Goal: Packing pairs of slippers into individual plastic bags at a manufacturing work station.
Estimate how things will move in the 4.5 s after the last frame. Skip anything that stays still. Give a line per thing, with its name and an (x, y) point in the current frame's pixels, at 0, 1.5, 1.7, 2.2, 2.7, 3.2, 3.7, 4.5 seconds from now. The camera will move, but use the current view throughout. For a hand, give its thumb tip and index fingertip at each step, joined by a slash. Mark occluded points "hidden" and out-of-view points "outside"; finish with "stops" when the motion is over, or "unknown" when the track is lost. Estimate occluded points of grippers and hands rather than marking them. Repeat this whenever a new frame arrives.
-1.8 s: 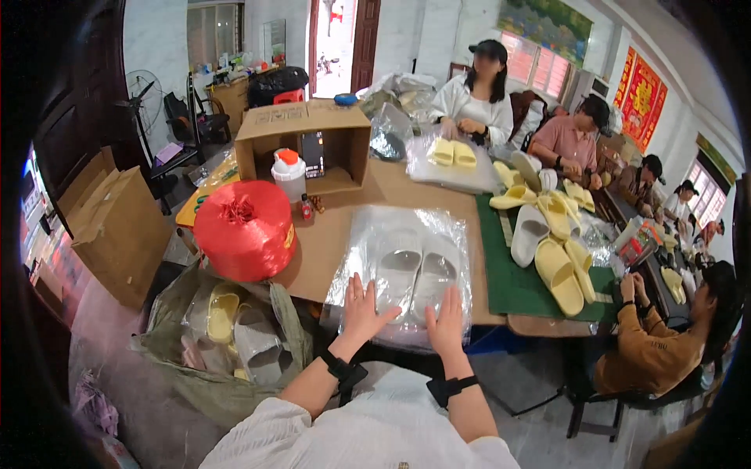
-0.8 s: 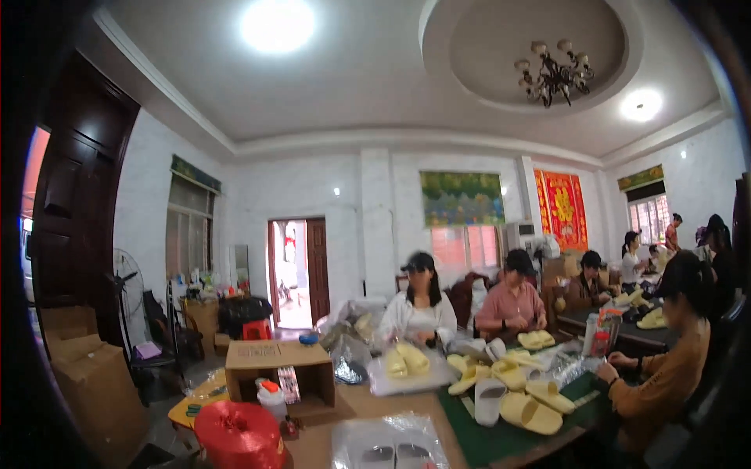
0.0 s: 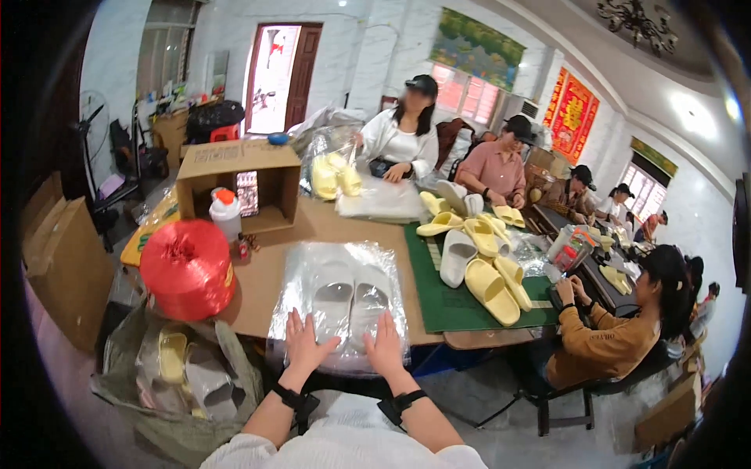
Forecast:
grey slippers in clear plastic bag: (350, 299) (350, 299) (350, 299) (356, 293) (381, 287) (250, 293) (173, 381) (208, 372)
left hand: (338, 341)/(307, 316) (336, 339)/(306, 315) (335, 339)/(306, 316) (335, 334)/(317, 308) (345, 346)/(339, 324) (204, 321)/(207, 295) (136, 359)/(138, 358) (190, 353)/(168, 336)
right hand: (364, 336)/(383, 315) (366, 335)/(382, 315) (366, 335)/(382, 315) (367, 337)/(389, 314) (379, 331)/(392, 318) (365, 352)/(368, 340) (381, 341)/(385, 328) (379, 341)/(385, 330)

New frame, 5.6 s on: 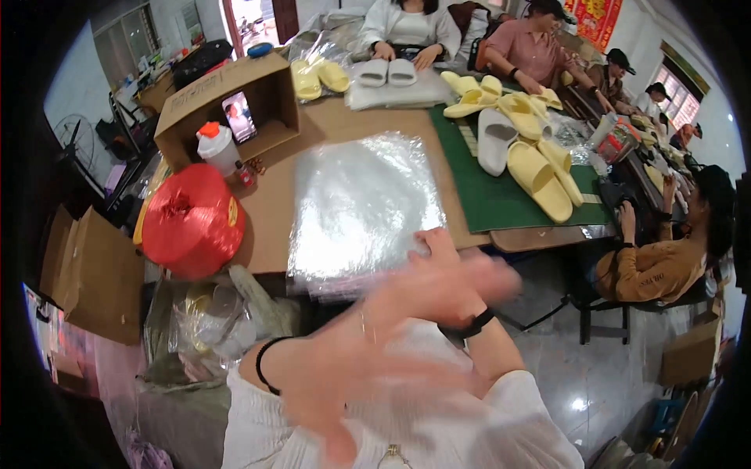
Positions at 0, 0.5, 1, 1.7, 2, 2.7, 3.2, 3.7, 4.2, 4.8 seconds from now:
pair of yellow slippers: (546, 177) (546, 178) (524, 153) (417, 205) (414, 211) (425, 203) (422, 209) (499, 262) (494, 280) (473, 290)
left hand: (373, 443)/(493, 345) (360, 262)/(356, 237) (360, 261)/(354, 235) (363, 259)/(356, 235) (363, 260)/(356, 236) (374, 268)/(360, 229) (381, 276)/(372, 231) (369, 292)/(368, 252) (386, 277)/(383, 253) (369, 248)/(372, 249)
right hand: (418, 249)/(423, 233) (523, 190)/(538, 187) (512, 161)/(518, 164) (402, 237)/(409, 232) (421, 203)/(431, 192) (430, 194)/(441, 202) (423, 197)/(433, 202) (505, 258)/(505, 259) (497, 278)/(497, 266) (479, 290)/(482, 277)

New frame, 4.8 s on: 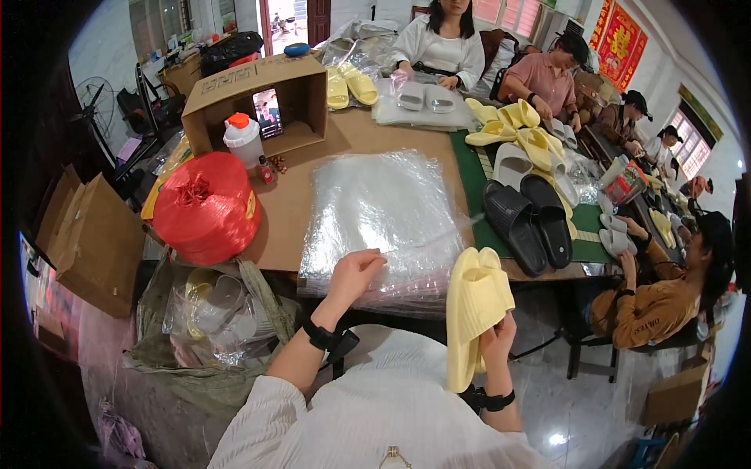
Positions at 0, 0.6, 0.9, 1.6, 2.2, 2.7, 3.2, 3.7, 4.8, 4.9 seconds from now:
pair of yellow slippers: (476, 311) (485, 311) (469, 310) (454, 305) (462, 307) (493, 307) (434, 307) (442, 289) (392, 214) (392, 214)
left hand: (380, 259)/(382, 260) (388, 268)/(385, 261) (378, 250)/(377, 251) (391, 302)/(391, 250) (402, 295)/(403, 266) (389, 267)/(393, 263) (387, 259)/(388, 258) (399, 277)/(415, 266) (344, 268)/(341, 251) (337, 261)/(332, 249)
right hand: (481, 312)/(485, 299) (488, 311)/(489, 301) (475, 316)/(480, 303) (465, 314)/(470, 310) (470, 311)/(474, 303) (497, 309)/(502, 306) (453, 317)/(453, 300) (441, 288)/(449, 287) (412, 295)/(413, 272) (418, 309)/(417, 291)

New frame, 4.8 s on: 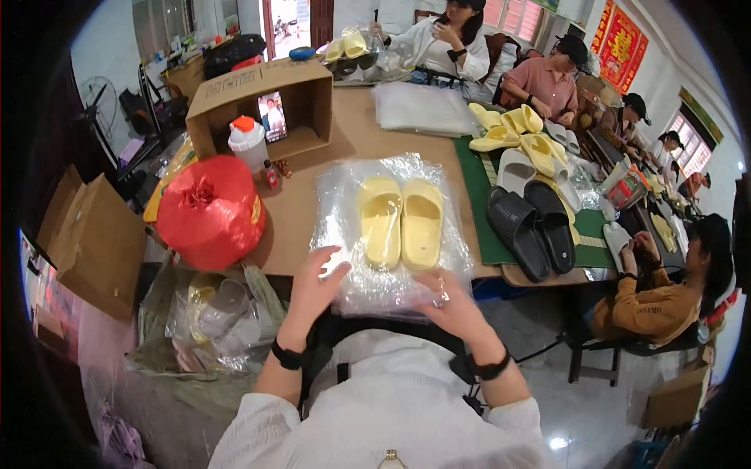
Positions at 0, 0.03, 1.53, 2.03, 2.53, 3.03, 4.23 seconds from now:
pair of yellow slippers: (400, 222) (400, 222) (400, 222) (400, 222) (394, 219) (396, 221) (379, 244)
left hand: (349, 275)/(346, 258) (342, 268)/(336, 255) (338, 268)/(334, 251) (389, 269)/(379, 237) (381, 254)/(344, 236) (375, 256)/(355, 234) (359, 305)/(355, 278)
right hand: (417, 301)/(418, 279) (423, 315)/(422, 297) (475, 265)/(481, 252) (410, 265)/(434, 236) (414, 261)/(441, 236) (424, 256)/(436, 236) (408, 293)/(411, 278)

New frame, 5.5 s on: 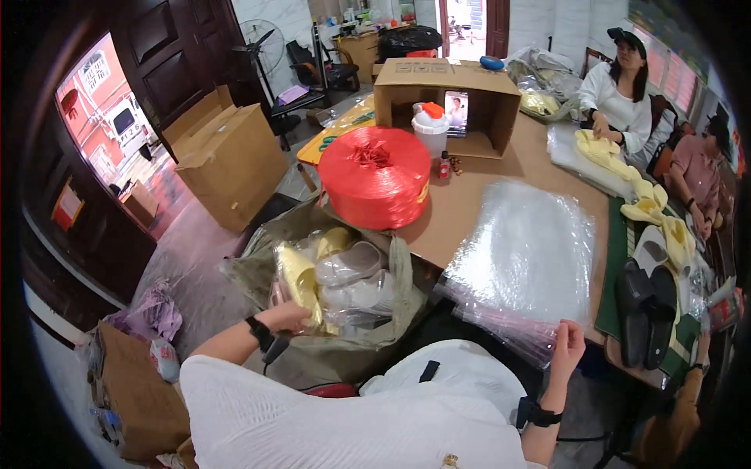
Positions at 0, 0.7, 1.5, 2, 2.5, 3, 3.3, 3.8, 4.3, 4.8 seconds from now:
pair of yellow slippers: (299, 281) (307, 262) (306, 274) stops
clear plastic bag: (300, 285) (309, 265) (308, 275) stops
pair of black slippers: (647, 312) (647, 312) (644, 309) (569, 270) (553, 274) (594, 321) (610, 345) (607, 357) (558, 345) (553, 282)
clear plastic bag: (522, 260) (522, 260) (522, 260) (522, 260) (522, 260) (522, 260) (522, 260) (532, 260) (535, 254) (557, 261)
left hand: (310, 319)/(309, 318) (329, 326)/(311, 316) (510, 323)/(525, 287) (512, 323)/(530, 289) (510, 326)/(528, 290) (524, 305)/(534, 287) (517, 332)/(537, 287) (529, 283)/(535, 284) (531, 286)/(538, 279) (547, 329)/(569, 323)
right hand: (562, 326)/(561, 324) (574, 331)/(573, 331) (640, 307)/(647, 306) (584, 271)/(594, 269) (556, 265)/(565, 274) (605, 314)/(603, 324) (613, 347)/(619, 340) (607, 368)/(616, 357) (558, 347)/(567, 358) (550, 301)/(556, 305)

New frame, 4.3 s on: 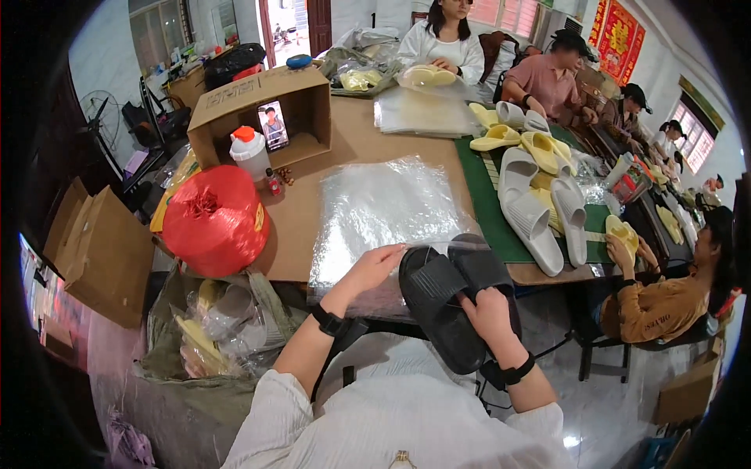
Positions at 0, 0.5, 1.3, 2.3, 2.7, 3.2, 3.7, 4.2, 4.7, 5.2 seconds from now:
pair of black slippers: (458, 297) (423, 243) (394, 231) stops
clear plastic bag: (387, 229) (401, 231) (400, 242) (394, 230) (392, 219) (390, 213) (400, 214) (408, 223) (411, 226) (395, 221)
left hand: (400, 257)/(406, 247) (432, 292)/(452, 276) (366, 265)/(344, 265) (348, 262)/(340, 262) (348, 264)/(339, 263) (348, 268)/(340, 266) (331, 274)/(330, 274) (324, 268)/(319, 272) (323, 271)/(316, 276) (329, 289)/(322, 286)
right hand: (459, 298)/(476, 302) (428, 262)/(437, 262) (459, 311)/(453, 315) (458, 246)/(462, 246) (459, 249)/(462, 250) (460, 251)/(464, 251) (451, 251)/(454, 250) (450, 250)/(454, 250) (447, 253)/(450, 252) (438, 271)/(441, 266)

